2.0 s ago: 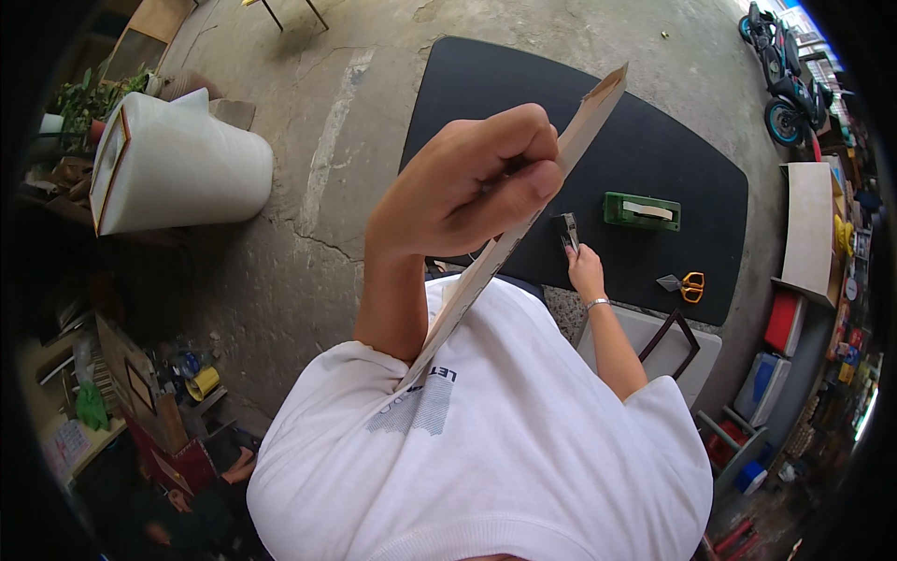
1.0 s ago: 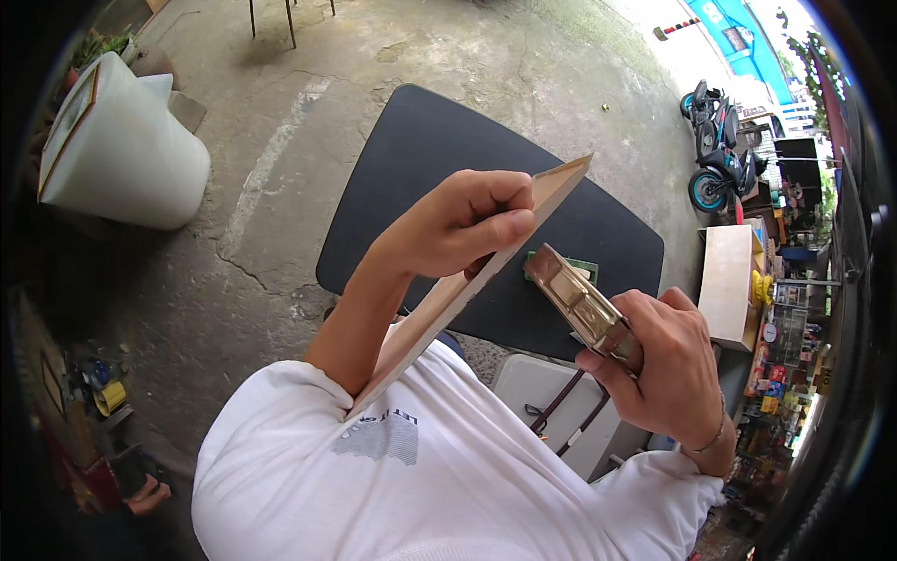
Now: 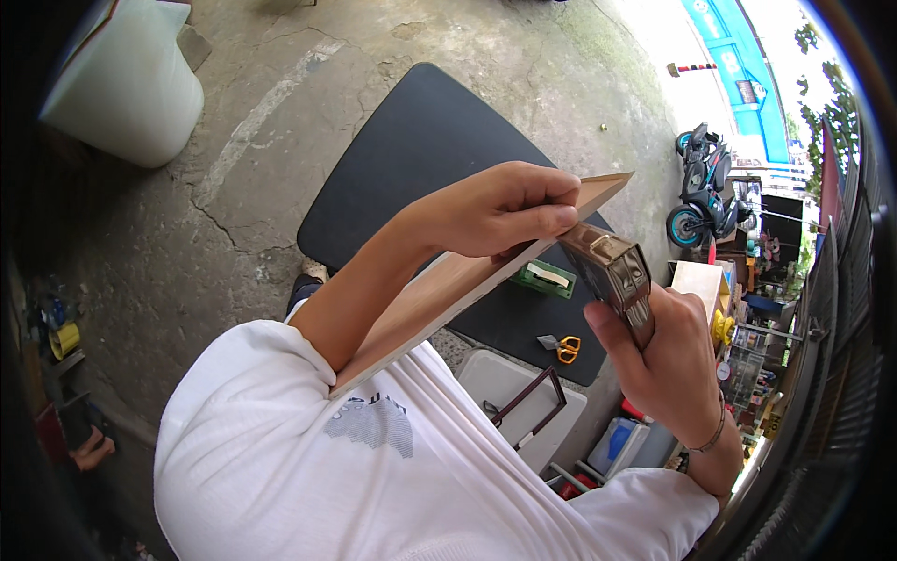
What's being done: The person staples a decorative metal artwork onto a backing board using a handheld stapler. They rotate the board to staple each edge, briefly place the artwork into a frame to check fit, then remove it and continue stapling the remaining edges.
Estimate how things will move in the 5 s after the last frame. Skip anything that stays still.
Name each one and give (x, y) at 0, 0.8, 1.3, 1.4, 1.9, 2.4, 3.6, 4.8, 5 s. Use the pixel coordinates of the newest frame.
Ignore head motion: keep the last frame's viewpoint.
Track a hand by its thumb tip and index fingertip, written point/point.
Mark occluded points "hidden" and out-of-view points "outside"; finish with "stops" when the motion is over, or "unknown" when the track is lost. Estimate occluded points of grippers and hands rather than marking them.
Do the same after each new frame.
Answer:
copper embossed artwork on backing board: (469, 280) (471, 283) (461, 282) (462, 277) (495, 270) (520, 298) (544, 228) (560, 253) (571, 266)
metal staple gun: (614, 280) (617, 281) (642, 287) (647, 289) (455, 274) (510, 300) stops
left hand: (573, 214)/(544, 229) (581, 216)/(550, 231) (562, 213)/(530, 224) (557, 211)/(524, 220) (542, 216)/(505, 224) (559, 249)/(522, 252) (574, 163)/(531, 153) (586, 199)/(502, 165) (589, 194)/(515, 186)
right hand: (586, 314)/(633, 334) (586, 312)/(634, 333) (619, 310)/(645, 327) (621, 298)/(625, 312) (438, 282)/(456, 280) (583, 265)/(606, 214) (622, 163)/(634, 143) (617, 175)/(619, 153) (637, 182)/(640, 154)

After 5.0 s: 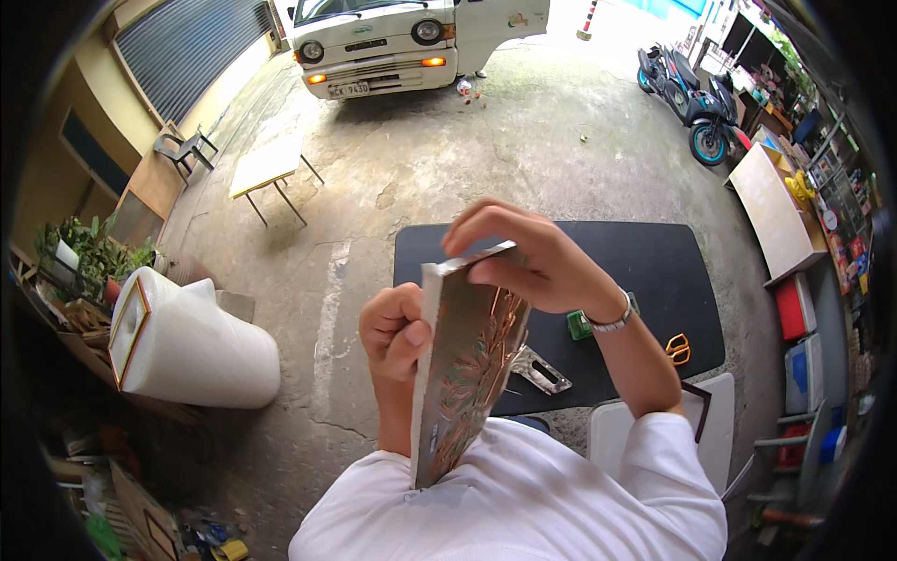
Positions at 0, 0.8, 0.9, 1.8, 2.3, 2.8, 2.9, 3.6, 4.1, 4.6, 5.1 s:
copper embossed artwork on backing board: (465, 358) (457, 358) (452, 363) (440, 382) (443, 387) (439, 390) (439, 391) (444, 391) (446, 388) (447, 383) (427, 378)
metal staple gun: (541, 372) (532, 364) (539, 357) (540, 302) (434, 354) (416, 363) (414, 364) (449, 346) (457, 341) (462, 330) (567, 281)
left hand: (422, 323)/(415, 334) (442, 314)/(432, 332) (435, 313)/(428, 330) (457, 303)/(447, 324) (464, 298)/(459, 321) (458, 297)/(453, 322) (457, 298)/(454, 321) (469, 296)/(466, 318) (468, 292)/(468, 312) (468, 287)/(468, 307) (435, 296)/(432, 315)
right hand: (473, 270)/(465, 247) (534, 381)/(542, 371) (538, 371)/(547, 370) (564, 323)/(576, 317) (526, 366)/(571, 347) (506, 373)/(554, 354) (501, 371)/(547, 353) (507, 361)/(560, 354) (506, 356)/(559, 346) (505, 352)/(555, 337) (575, 301)/(606, 304)

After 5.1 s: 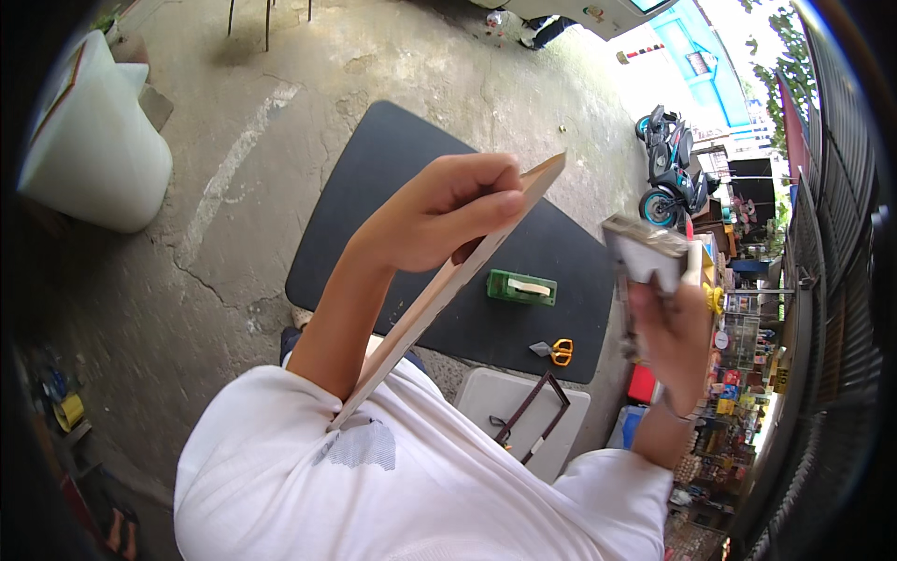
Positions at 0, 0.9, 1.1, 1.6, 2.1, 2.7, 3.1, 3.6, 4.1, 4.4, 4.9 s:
copper embossed artwork on backing board: (443, 290) (532, 277) (529, 290) (520, 277) (505, 278) (523, 282) (520, 282) (493, 273) (448, 300) (455, 316) (441, 318)
metal staple gun: (645, 269) (503, 308) (503, 308) (503, 308) (503, 308) (503, 308) (437, 295) (441, 295) (500, 274) (628, 305) (612, 298)
left hand: (515, 201)/(489, 218) (534, 228)/(492, 238) (559, 244)/(508, 238) (529, 234)/(489, 212) (534, 221)/(488, 207) (532, 207)/(494, 216) (555, 216)/(519, 229) (527, 199)/(494, 216) (538, 211)/(506, 225) (573, 233)/(540, 246) (570, 228)/(542, 245)
right hand: (615, 284)/(626, 298) (571, 201)/(567, 176) (563, 202)/(547, 195) (546, 210)/(547, 197) (532, 201)/(526, 188) (576, 200)/(583, 186) (423, 313)/(442, 301) (440, 305)/(450, 310) (490, 281)/(506, 285) (617, 360)/(640, 329) (607, 362)/(641, 346)

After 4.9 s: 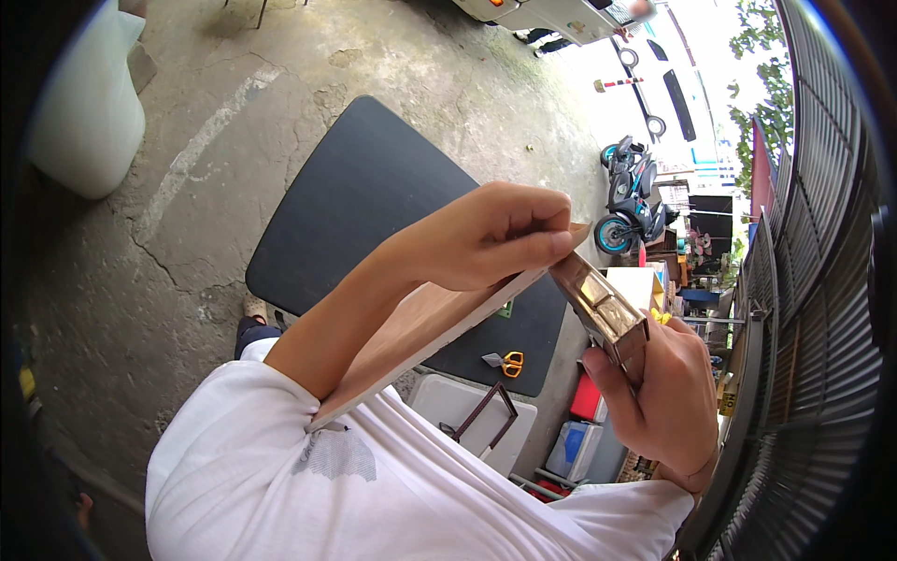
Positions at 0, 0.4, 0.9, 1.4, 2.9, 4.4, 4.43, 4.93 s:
copper embossed artwork on backing board: (435, 317) (439, 317) (444, 318) (447, 321) (534, 321) (529, 295) (527, 294) (482, 263)
metal staple gun: (603, 309) (606, 308) (602, 301) (604, 307) hidden (530, 336) stops
left hand: (567, 243)/(538, 256) (573, 240)/(541, 253) (572, 240)/(542, 255) (573, 247)/(544, 259) (547, 381)/(548, 297) (561, 261)/(533, 251) (559, 257)/(529, 250) (489, 210)/(452, 210)
right hand: (589, 368)/(619, 354) (594, 362)/(630, 352) (579, 344)/(627, 351) (569, 344)/(624, 355) (395, 306)/(408, 304) (554, 232)/(542, 227) (552, 229)/(540, 224) (543, 191)/(535, 194)

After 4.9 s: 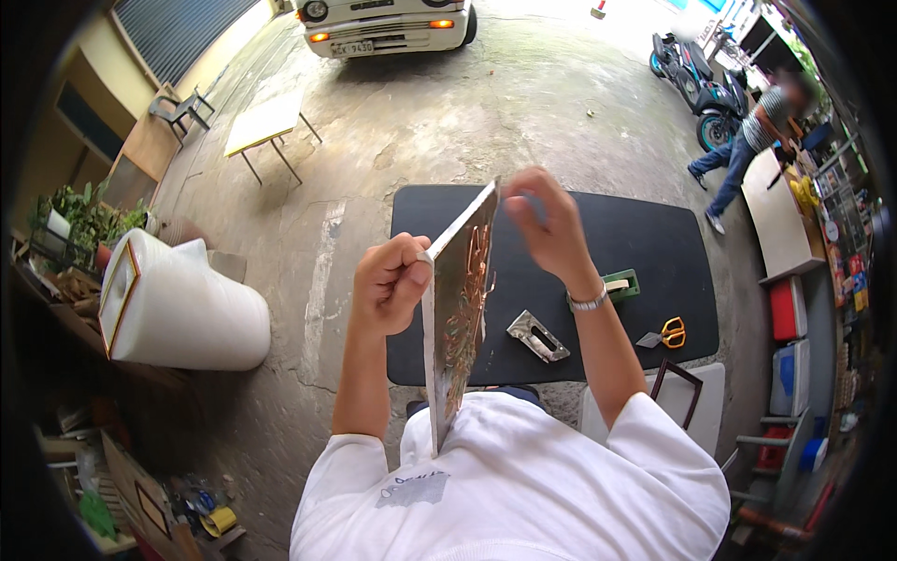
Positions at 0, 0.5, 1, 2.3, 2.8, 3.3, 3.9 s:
copper embossed artwork on backing board: (458, 302) (430, 304) (451, 305) (458, 342) (457, 344) (460, 344) (466, 342)
metal staple gun: (538, 338) (533, 335) (542, 326) (479, 284) (470, 287) (471, 287) (480, 279)
left hand: (428, 262)/(411, 278) (405, 268)/(397, 287) (439, 263)/(431, 278) (454, 270)/(456, 285) (453, 272)/(455, 287) (454, 269)/(456, 285) (461, 263)/(465, 277)
right hand: (508, 194)/(513, 197) (533, 358)/(541, 340) (544, 338)/(554, 338) (508, 295)/(522, 277) (509, 295)/(516, 277) (501, 295)/(518, 278) (506, 287)/(527, 273)

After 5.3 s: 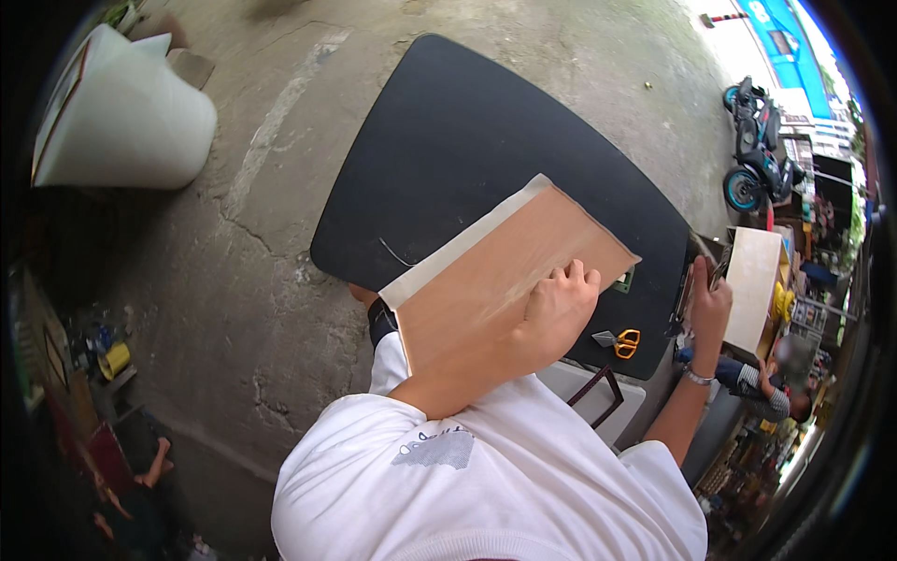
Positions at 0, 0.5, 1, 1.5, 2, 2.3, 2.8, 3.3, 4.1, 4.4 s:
copper embossed artwork on backing board: (502, 280) (396, 175) (388, 194) (378, 184) (394, 224) (396, 224) (398, 223) (399, 219) (397, 198) (413, 214)
metal staple gun: (698, 278) (529, 298) stops
left hand: (568, 297)/(576, 283) (297, 223)/(273, 219) (259, 217)/(236, 216) (275, 237)/(279, 230) (336, 280)/(332, 270) (339, 280)/(344, 288) (391, 285)/(384, 246) (384, 257)/(371, 214) (259, 181)/(260, 179) (261, 178)/(282, 190)
right hand: (700, 257)/(694, 276) (530, 312)/(538, 308) (509, 302)/(521, 293) (485, 298)/(464, 278) (492, 292)/(487, 290) (480, 296)/(481, 297) (430, 296)/(437, 263) (435, 274)/(448, 245) (529, 207)/(528, 193) (538, 184)/(535, 187)

